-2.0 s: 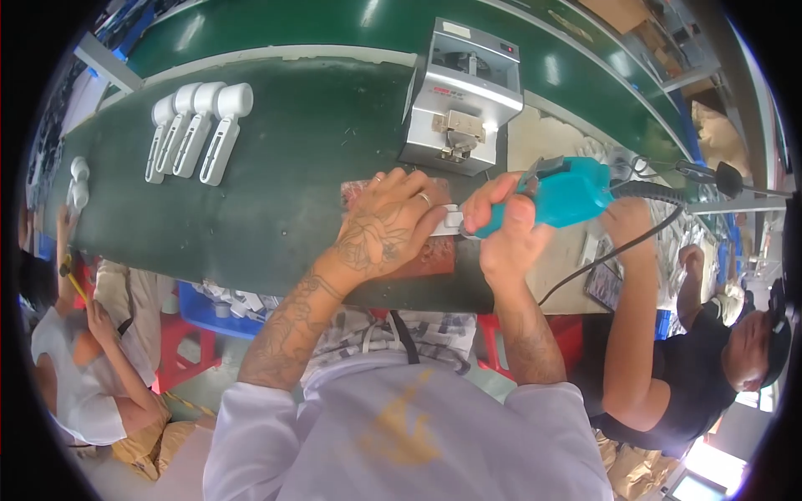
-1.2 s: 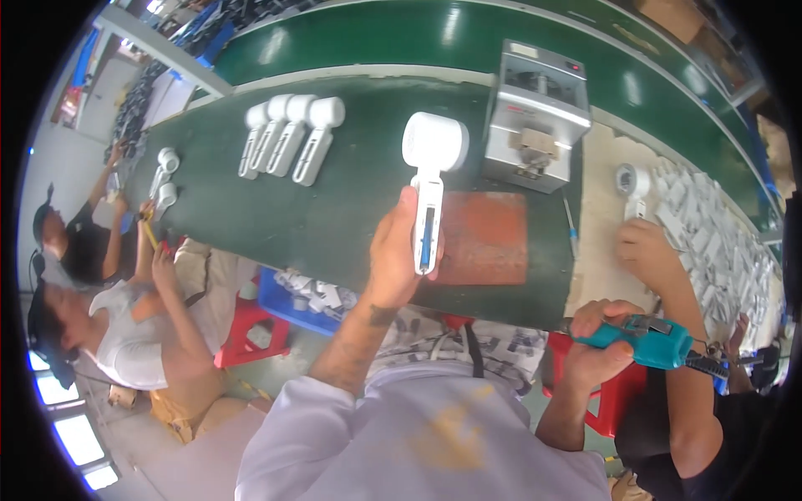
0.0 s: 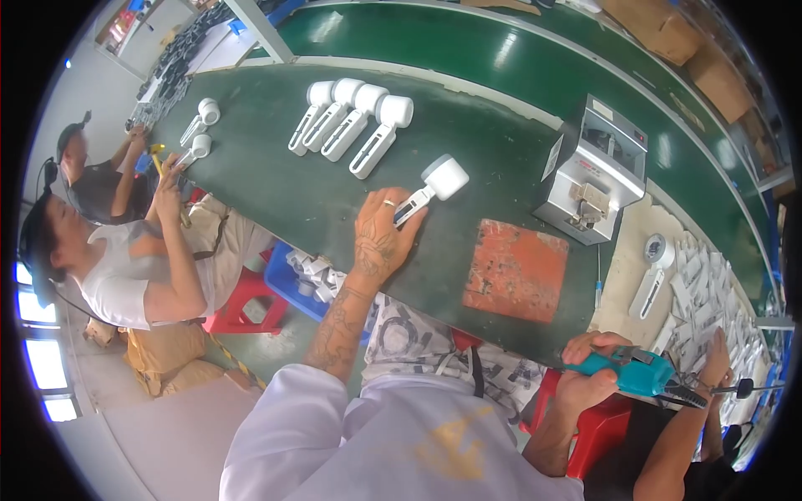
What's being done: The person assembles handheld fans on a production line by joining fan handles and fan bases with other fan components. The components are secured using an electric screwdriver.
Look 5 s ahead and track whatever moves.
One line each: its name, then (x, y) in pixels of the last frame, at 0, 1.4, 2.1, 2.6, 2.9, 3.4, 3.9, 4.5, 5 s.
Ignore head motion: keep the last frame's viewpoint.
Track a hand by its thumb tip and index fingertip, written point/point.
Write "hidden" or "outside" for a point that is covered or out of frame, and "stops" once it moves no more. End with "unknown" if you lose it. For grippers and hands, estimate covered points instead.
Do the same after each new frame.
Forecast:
teal electric screwdriver: (627, 369) (630, 384) (636, 366) (673, 225) (658, 193) (661, 235) (647, 241) (673, 207) (663, 227)
white handheld fan: (424, 195) (351, 127) stops
white handheld fan: (653, 273) (653, 273) (608, 295) (558, 283) (557, 276) stops
left hand: (419, 210)/(408, 200) (637, 268)/(634, 241) (597, 306)/(601, 288) (554, 283)/(559, 262) (555, 290)/(561, 262) (552, 286)/(558, 257) (554, 288)/(556, 259) (553, 281)/(559, 253) (550, 277)/(557, 255)
right hand: (612, 384)/(599, 336) (607, 386)/(610, 352) (626, 375)/(613, 337) (659, 214)/(635, 195) (636, 174)/(621, 173) (637, 220)/(618, 208) (622, 229)/(603, 227) (645, 182)/(630, 179) (643, 210)/(622, 204)

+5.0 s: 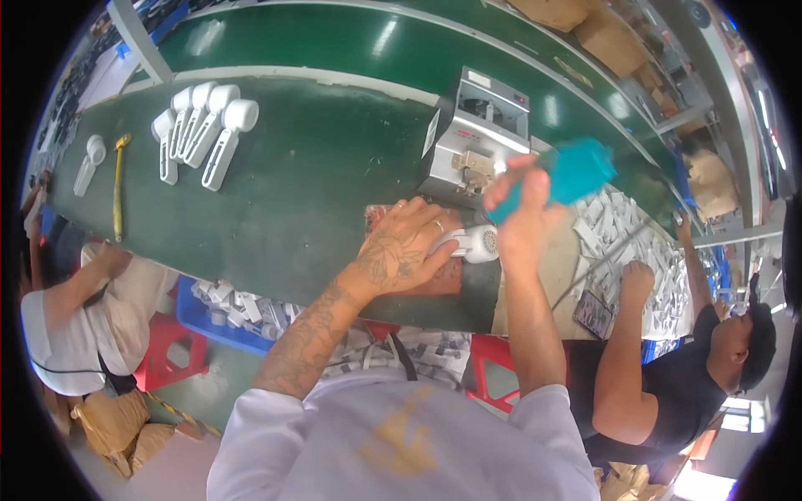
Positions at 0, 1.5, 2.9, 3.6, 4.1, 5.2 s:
teal electric screwdriver: (560, 178) (582, 185) (533, 179) (530, 179) (522, 177) (512, 179)
white handheld fan: (455, 243) (470, 258) (246, 150) (261, 143) (250, 148) (250, 148)
left hand: (453, 247)/(455, 226) (453, 275)/(460, 249) (246, 160)/(233, 133) (296, 123)/(288, 116) (326, 130)/(320, 134) (331, 130)/(309, 149)
right hand: (536, 166)/(514, 164) (571, 168)/(557, 165) (520, 184)/(530, 166) (517, 182)/(525, 166) (510, 184)/(516, 167) (498, 183)/(507, 169)

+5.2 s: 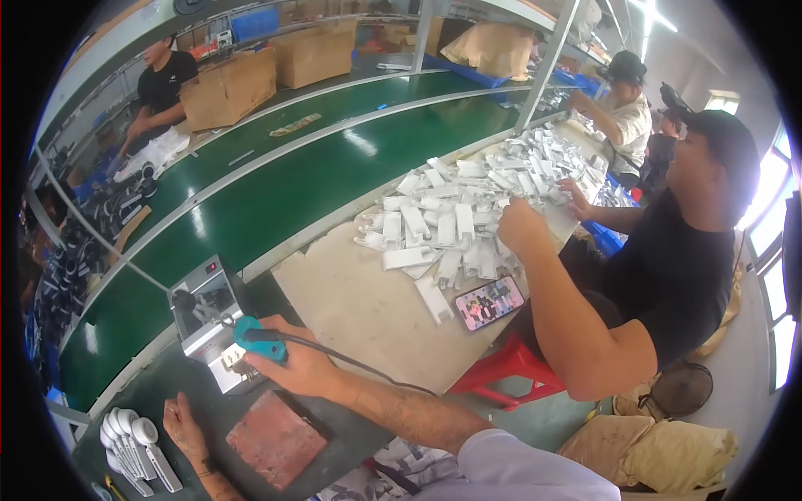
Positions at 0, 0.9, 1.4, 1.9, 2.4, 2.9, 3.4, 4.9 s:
teal electric screwdriver: (259, 339) (264, 335) (292, 321) (266, 333) stops
left hand: (178, 395)/(182, 418) (187, 395)/(190, 417) stops
right hand: (251, 358)/(249, 337) (256, 353)/(255, 330) (271, 340)/(271, 327) (256, 349)/(252, 323) stops

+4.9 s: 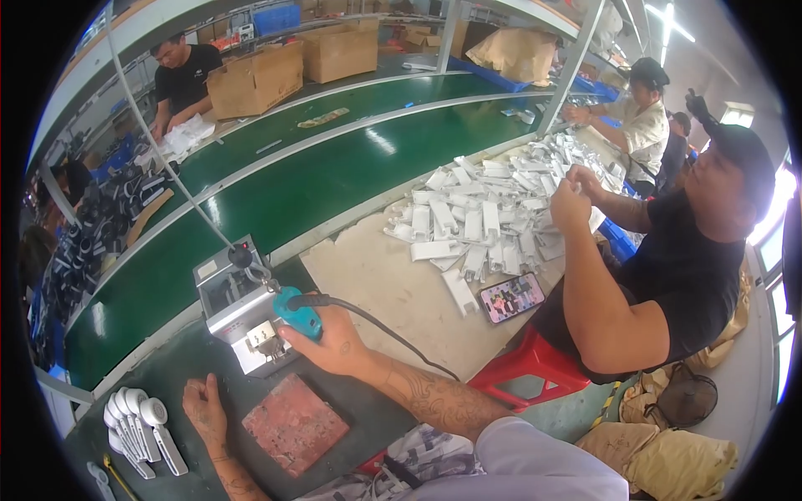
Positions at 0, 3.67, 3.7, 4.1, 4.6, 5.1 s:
teal electric screwdriver: (298, 313) (324, 293) (327, 293) (341, 288) (337, 288) (333, 306)
left hand: (208, 377)/(208, 394) (141, 375)/(180, 380) (150, 371)/(188, 380) (181, 346)/(207, 365) (200, 343)/(215, 361) (204, 350)/(215, 370)
right hand: (286, 331)/(283, 304) (297, 312)/(298, 296) (300, 311)/(301, 296) (316, 299)/(320, 284) (311, 302)/(318, 287) (304, 320)/(312, 301)

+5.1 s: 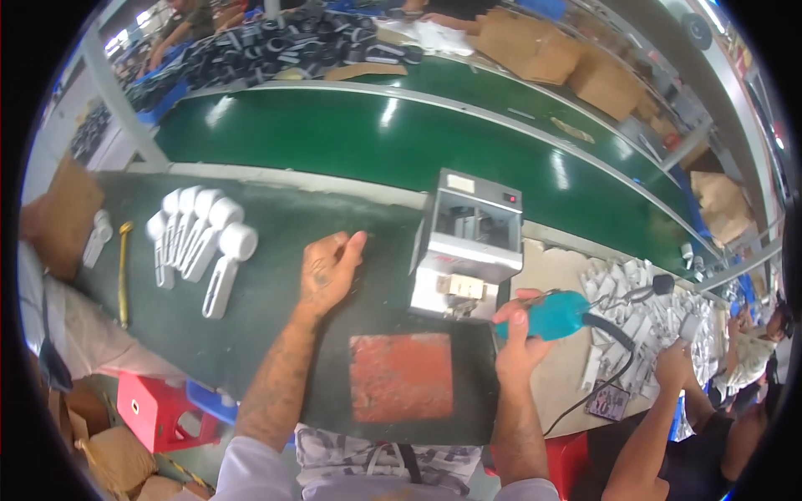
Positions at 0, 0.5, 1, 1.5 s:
teal electric screwdriver: (548, 317) (550, 345) (559, 331) (547, 334)
right hand: (520, 308)/(524, 293) (500, 339)/(521, 310) (538, 337)/(532, 301) (513, 335)/(514, 305)

